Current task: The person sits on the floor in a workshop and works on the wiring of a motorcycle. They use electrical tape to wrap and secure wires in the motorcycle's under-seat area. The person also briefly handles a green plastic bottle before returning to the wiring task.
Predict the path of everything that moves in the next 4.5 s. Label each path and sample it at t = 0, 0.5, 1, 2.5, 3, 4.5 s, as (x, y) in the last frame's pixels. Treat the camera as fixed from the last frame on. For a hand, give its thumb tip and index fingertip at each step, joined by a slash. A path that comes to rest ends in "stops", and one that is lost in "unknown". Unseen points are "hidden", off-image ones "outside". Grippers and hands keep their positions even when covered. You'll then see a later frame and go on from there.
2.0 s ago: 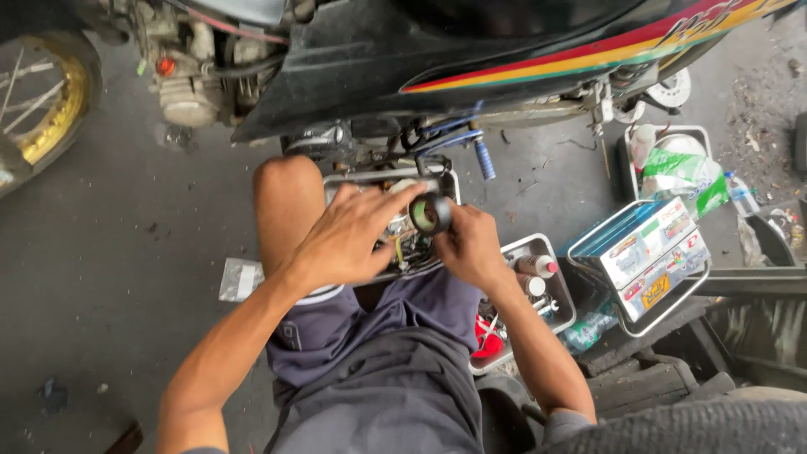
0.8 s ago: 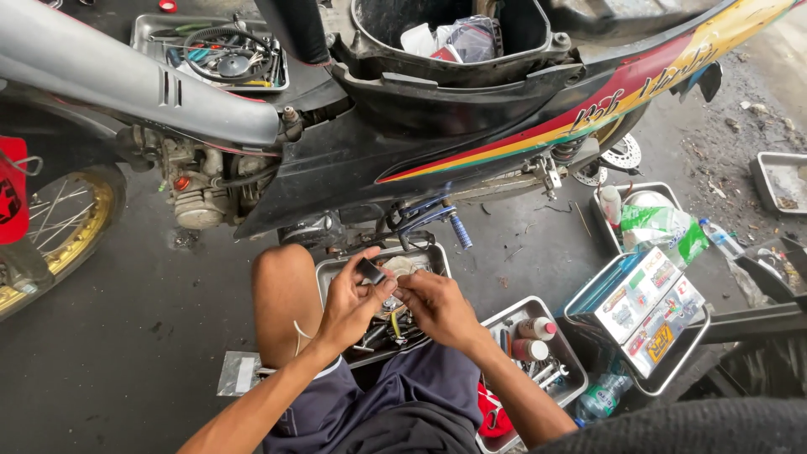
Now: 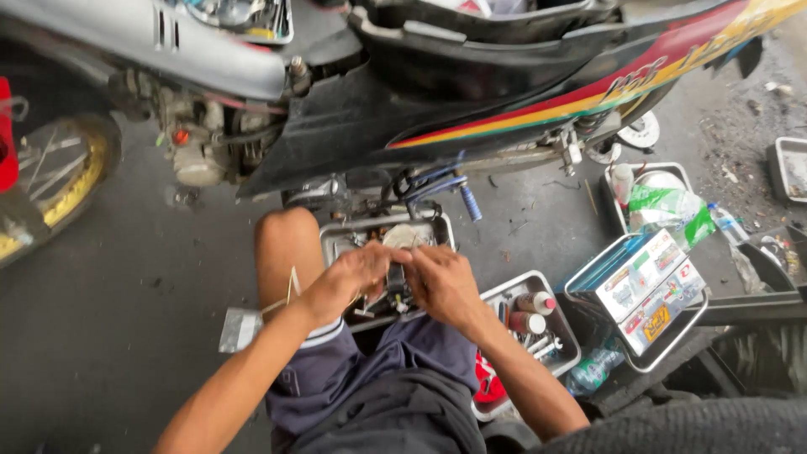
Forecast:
roll of black electrical tape: (396, 277) (401, 263) (380, 261) (388, 286) (377, 267) (392, 242)
thin white wire: (293, 293) (352, 248) (342, 286) (272, 288) (277, 293) (359, 265)
left hand: (386, 267)/(395, 267) (347, 220)/(350, 210) (359, 247)/(363, 282) (360, 273)/(401, 292) (370, 262)/(363, 215) (398, 287)/(356, 213)
right hand: (406, 262)/(412, 273) (415, 271)/(410, 270) (405, 262)/(398, 257) (415, 273)/(415, 280) (385, 281)/(400, 272) (407, 264)/(403, 263)

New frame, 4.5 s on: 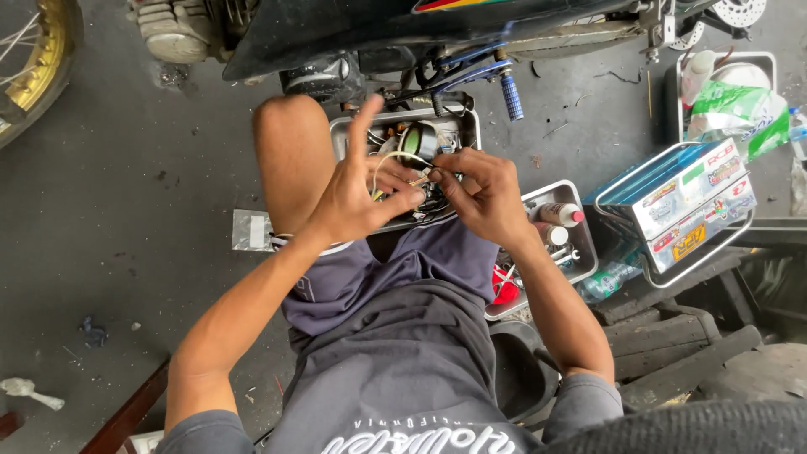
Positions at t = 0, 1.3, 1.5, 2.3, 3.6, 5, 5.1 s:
roll of black electrical tape: (419, 143) (432, 146) (432, 139) (441, 148) (424, 201) (442, 149) (437, 180)
thin white wire: (378, 170) (313, 204) (318, 203) (323, 200) (319, 189) (314, 188) (399, 159)
left hand: (424, 199)/(374, 102) (417, 189)/(426, 151) (445, 178)/(428, 125) (423, 144)/(428, 104) (433, 210)/(452, 191) (422, 157)/(440, 118) (420, 197)/(442, 153)
right hand: (436, 172)/(431, 170) (428, 181)/(433, 185) (434, 169)/(438, 185) (434, 174)/(429, 179) (453, 171)/(449, 179) (442, 174)/(441, 190) (444, 172)/(439, 180)

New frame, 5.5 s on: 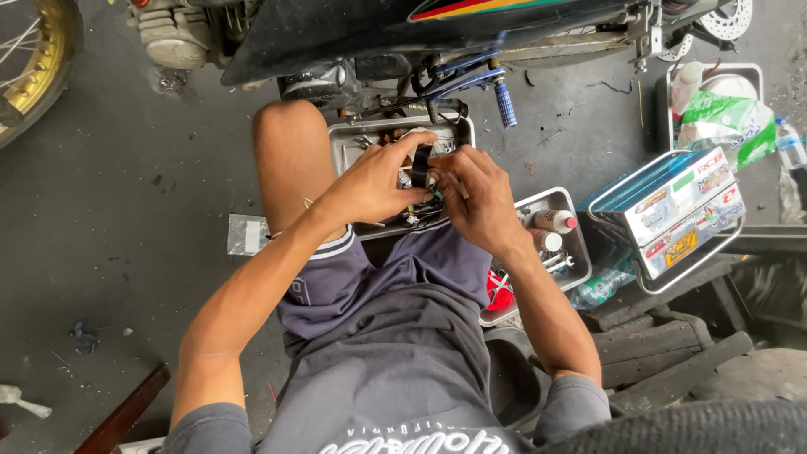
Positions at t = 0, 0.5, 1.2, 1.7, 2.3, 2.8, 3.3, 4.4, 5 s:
roll of black electrical tape: (420, 165) (426, 139) (430, 153) (422, 145) (418, 151) (427, 168) (425, 141) (426, 170) (421, 137)
thin white wire: (309, 203) (308, 204) (306, 205) (308, 206) (389, 162) (389, 159) (398, 166) (399, 174) (354, 185)
left hand: (433, 196)/(437, 140) (435, 147)/(435, 141) (408, 133)/(397, 80) (426, 173)/(433, 95) (426, 185)/(425, 123) (407, 172)/(424, 147) (426, 176)/(431, 119) (420, 200)/(423, 183) (443, 157)/(431, 121)
right hand: (435, 170)/(430, 168) (431, 169)/(433, 165) (429, 174)/(432, 190) (437, 167)/(432, 172) (445, 161)/(440, 166) (440, 168)/(438, 177) (424, 173)/(435, 178) (441, 160)/(435, 165) (424, 173)/(435, 172)

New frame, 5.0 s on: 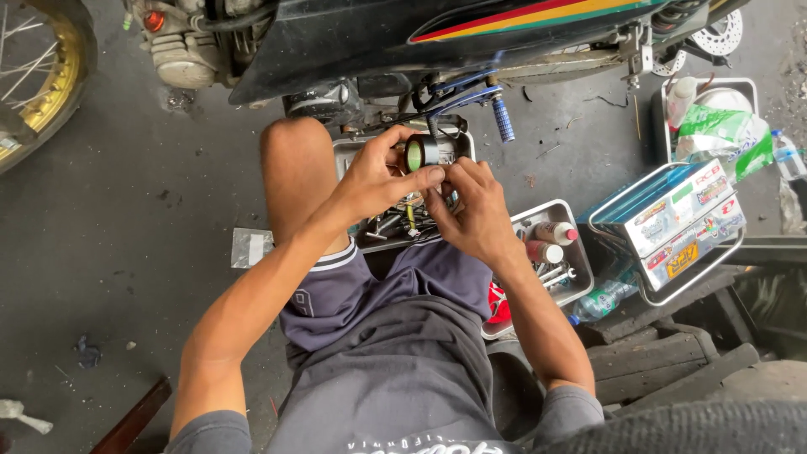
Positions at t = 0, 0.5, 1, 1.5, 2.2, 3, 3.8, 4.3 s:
roll of black electrical tape: (421, 154) (422, 156) (421, 180) (424, 155) (434, 165) (425, 153) (430, 183) (429, 154)
thin white wire: (357, 200) (321, 209) (324, 203) (401, 171) (396, 177) (401, 178) (322, 183) (410, 175)
left hand: (443, 172)/(431, 139) (415, 174)/(392, 154) (423, 203)/(403, 174) (446, 186)/(437, 145) (414, 164)/(437, 136) (435, 198)/(428, 122) (409, 166)/(431, 164) (428, 183)/(430, 131)
right hand: (425, 188)/(435, 187) (430, 183)/(428, 197) (440, 175)/(436, 188) (434, 184)/(439, 192) (429, 175)/(429, 192) (433, 178)/(435, 178) (441, 182)/(439, 191) (440, 177)/(430, 177)

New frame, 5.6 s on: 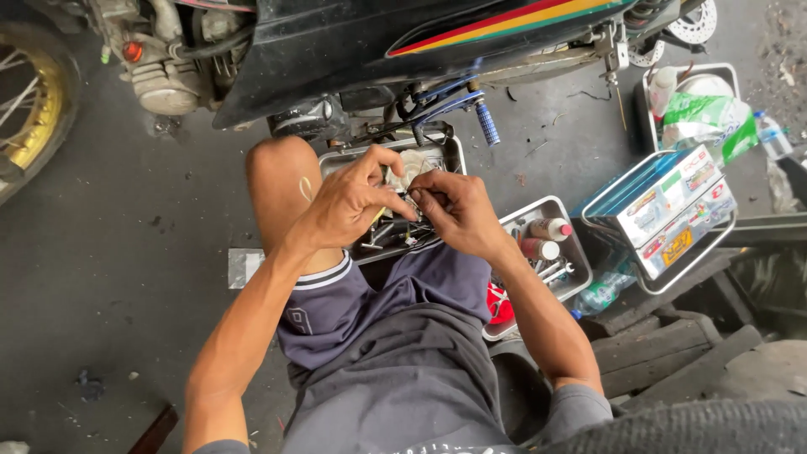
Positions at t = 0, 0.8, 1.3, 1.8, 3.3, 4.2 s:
roll of black electrical tape: (406, 207) (420, 170) (418, 161) (409, 188) (396, 156) (406, 196)
thin white wire: (306, 190) (318, 248) (305, 191) (308, 188) (310, 195) (231, 390)
left hand: (388, 190)/(411, 215) (408, 183)/(415, 151) (414, 221)/(397, 210) (382, 206)/(407, 216) (419, 183)/(409, 131) (412, 216)/(385, 199)
right hand: (417, 193)/(410, 193) (412, 198)/(424, 194) (430, 182)/(429, 186) (429, 175)/(425, 178) (420, 184)/(419, 192) (423, 183)/(413, 187)

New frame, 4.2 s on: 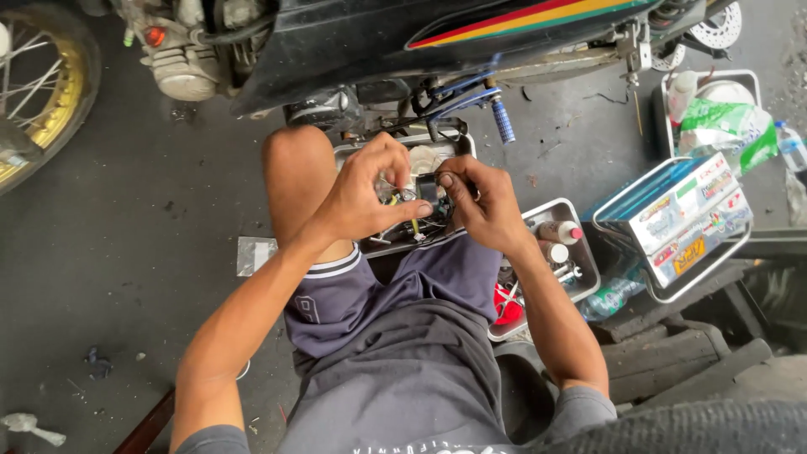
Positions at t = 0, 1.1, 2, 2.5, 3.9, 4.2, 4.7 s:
roll of black electrical tape: (425, 189) (445, 157) (433, 161) (430, 142) (420, 156) (403, 145) (434, 153)
thin white wire: (245, 371) (336, 172) (408, 178) (416, 195) (362, 237) (356, 237) (397, 167)
left hand: (429, 210)/(403, 191) (435, 191)/(423, 185) (434, 190)/(430, 125) (444, 155)/(435, 146) (414, 197)/(428, 143) (414, 157)/(418, 129) (411, 142)/(429, 122)
right hand: (442, 177)/(432, 181) (442, 188)/(442, 205) (446, 177)/(441, 185) (431, 180)/(434, 179) (442, 190)/(444, 184) (452, 171)/(443, 172) (445, 172)/(443, 185)

